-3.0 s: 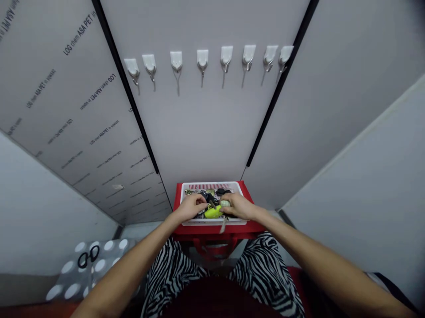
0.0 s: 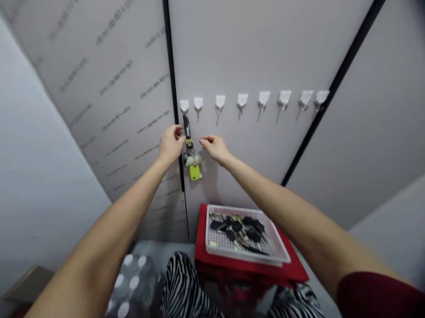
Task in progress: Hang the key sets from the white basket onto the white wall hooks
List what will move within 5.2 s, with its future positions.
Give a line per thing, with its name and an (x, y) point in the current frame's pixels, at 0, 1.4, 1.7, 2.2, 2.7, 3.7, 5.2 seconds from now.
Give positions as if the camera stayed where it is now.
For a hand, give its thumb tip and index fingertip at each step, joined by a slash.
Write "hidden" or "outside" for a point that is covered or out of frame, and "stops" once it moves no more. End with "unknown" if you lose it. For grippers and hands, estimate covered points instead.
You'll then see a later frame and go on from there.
black key fob with leather strap: hidden (233, 204) (229, 206) (231, 180) (211, 147) (205, 148) (205, 157)
left hand: (184, 139)/(184, 130) (229, 211)/(229, 198) (224, 214)/(224, 202) (216, 167)/(218, 163) (204, 117)/(205, 122) (204, 120)/(201, 126) (225, 214)/(227, 215)
right hand: (201, 142)/(199, 144) (243, 207)/(234, 214) (240, 196)/(236, 196) (224, 167)/(221, 172) (202, 121)/(201, 132) (206, 119)/(203, 115) (244, 222)/(242, 223)

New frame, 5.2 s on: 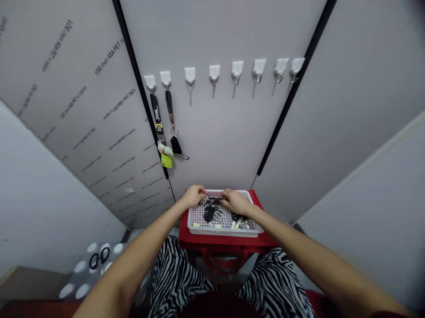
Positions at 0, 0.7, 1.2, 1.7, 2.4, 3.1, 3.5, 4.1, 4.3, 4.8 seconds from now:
brass key bunch with round charm: (214, 200) (207, 168) (189, 107) (192, 116) stops
black keys with silver clip: hidden hidden hidden hidden (228, 203) (226, 203) (228, 191) (221, 166) (220, 167) (222, 138)
left hand: (204, 195)/(207, 195) (207, 149)/(206, 150) (184, 77)/(182, 76) (185, 111)/(185, 108) (213, 215)/(213, 209) (211, 205)/(213, 203) (225, 191)/(226, 187) (220, 176)/(219, 177) (215, 170)/(215, 174) (222, 106)/(221, 107)
right hand: (222, 201)/(221, 202) (209, 150)/(208, 155) (190, 74)/(188, 78) (207, 109)/(204, 106) (230, 208)/(226, 202) (242, 208)/(235, 208) (233, 181)/(233, 180) (225, 158)/(229, 159) (227, 161)/(228, 162) (220, 112)/(217, 120)

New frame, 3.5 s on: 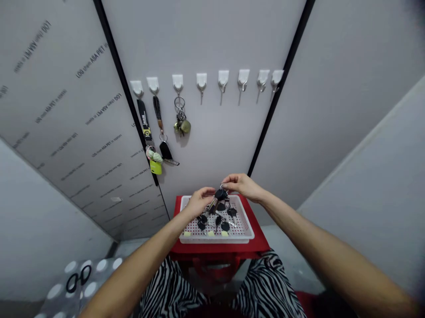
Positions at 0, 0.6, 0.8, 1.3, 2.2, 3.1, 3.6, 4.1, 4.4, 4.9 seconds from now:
black keys with silver clip: (219, 196) (211, 170) (210, 172) (212, 140) (201, 123) stops
bunch of round black-headed keys: (221, 208) (221, 208) (221, 208) (221, 208) (221, 208) (218, 190) (225, 119) (220, 106) stops
left hand: (215, 198)/(216, 193) (210, 182)/(209, 183) (205, 176)/(205, 180) (209, 113)/(208, 114) (203, 203)/(206, 199) (214, 195)/(216, 190) (223, 121)/(224, 114) (218, 106)/(218, 97) (203, 179)/(205, 172) (197, 217)/(201, 214)
right hand: (223, 187)/(223, 186) (215, 164)/(218, 165) (216, 167)/(218, 168) (208, 119)/(205, 127) (216, 195)/(213, 195) (219, 185)/(220, 189) (227, 106)/(227, 109) (226, 89)/(221, 91) (231, 152)/(226, 149) (206, 226)/(205, 217)

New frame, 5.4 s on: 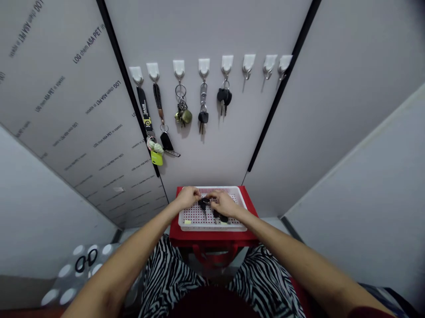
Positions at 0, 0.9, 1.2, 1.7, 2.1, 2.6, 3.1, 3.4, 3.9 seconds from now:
bunch of black and silver keys: (204, 203) (250, 88) (244, 94) stops
small ring of black-headed keys: (220, 216) (220, 216) (220, 216) (222, 215) (217, 205) (224, 177) (244, 154) (263, 123) (269, 86)
left hand: (199, 198)/(200, 199) (244, 92)/(246, 85) (239, 105)/(241, 97) (216, 212)/(218, 206) (214, 199)/(215, 202) (225, 171)/(226, 173) (246, 142)/(248, 141) (262, 107)/(264, 105) (258, 106)/(260, 100)
right hand: (212, 202)/(205, 199) (259, 71)/(256, 78) (254, 78)/(250, 85) (228, 210)/(224, 208) (224, 205)/(222, 208) (227, 174)/(224, 171) (246, 146)/(242, 144) (268, 108)/(263, 113) (276, 71)/(272, 78)

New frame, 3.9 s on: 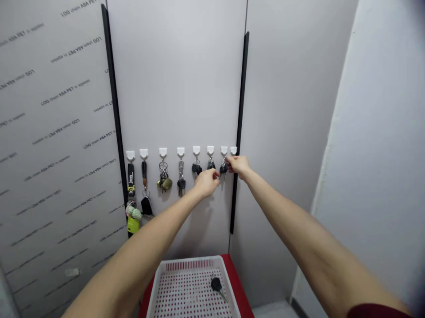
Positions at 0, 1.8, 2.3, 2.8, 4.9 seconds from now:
black lanyard key set with neon green tag: (133, 211) (133, 211) (133, 211) (133, 211) (107, 184)
black key fob with leather strap: (146, 200) (146, 200) (146, 200) (146, 200) (109, 159)
brass key bunch with round charm: (164, 180) (164, 180) (164, 180) (164, 180) (162, 160)
single black-headed key: (216, 285) (239, 169) (237, 163) (232, 167) (232, 167)
left hand: (217, 182)/(219, 178) outside (205, 291)/(207, 279) (183, 266)/(186, 256) (112, 142)/(112, 147)
right hand: (226, 159)/(225, 163) (239, 166)/(238, 169) (238, 158)/(237, 162) (230, 178)/(229, 182) (161, 145)/(159, 142)

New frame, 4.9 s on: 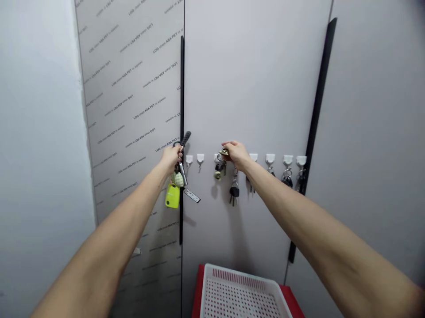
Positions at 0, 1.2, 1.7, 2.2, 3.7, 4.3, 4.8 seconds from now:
black lanyard key set with neon green tag: (175, 183) (224, 290) stops
black key fob with leather strap: (181, 162) (241, 301) stops
brass key bunch with round charm: (220, 165) (214, 174) (241, 251) (253, 315) stops
black keys with silver clip: (234, 190) (234, 190) (234, 190) (234, 190) (249, 275) hidden hidden
bunch of round black-headed keys: (251, 184) (251, 184) (251, 184) (251, 184) (260, 274) (270, 303) (270, 303)
bunch of black and silver keys: (270, 172) (270, 172) (270, 172) (270, 172) (270, 172) (275, 174) (263, 210)
small ring of black-headed keys: (287, 180) (287, 180) (287, 180) (287, 180) (287, 180) (293, 170) (272, 217)
left hand: (183, 147)/(184, 152) (235, 271)/(240, 253) (213, 233)/(216, 232) (232, 218)/(232, 220) (253, 257)/(252, 256) (276, 174)/(272, 180) (268, 216)/(268, 216)
right hand: (223, 151)/(221, 148) (216, 158)/(215, 157) (232, 243)/(230, 245) (209, 270)/(207, 266) (269, 251)/(258, 242) (309, 166)/(296, 165) (273, 223)/(270, 226)

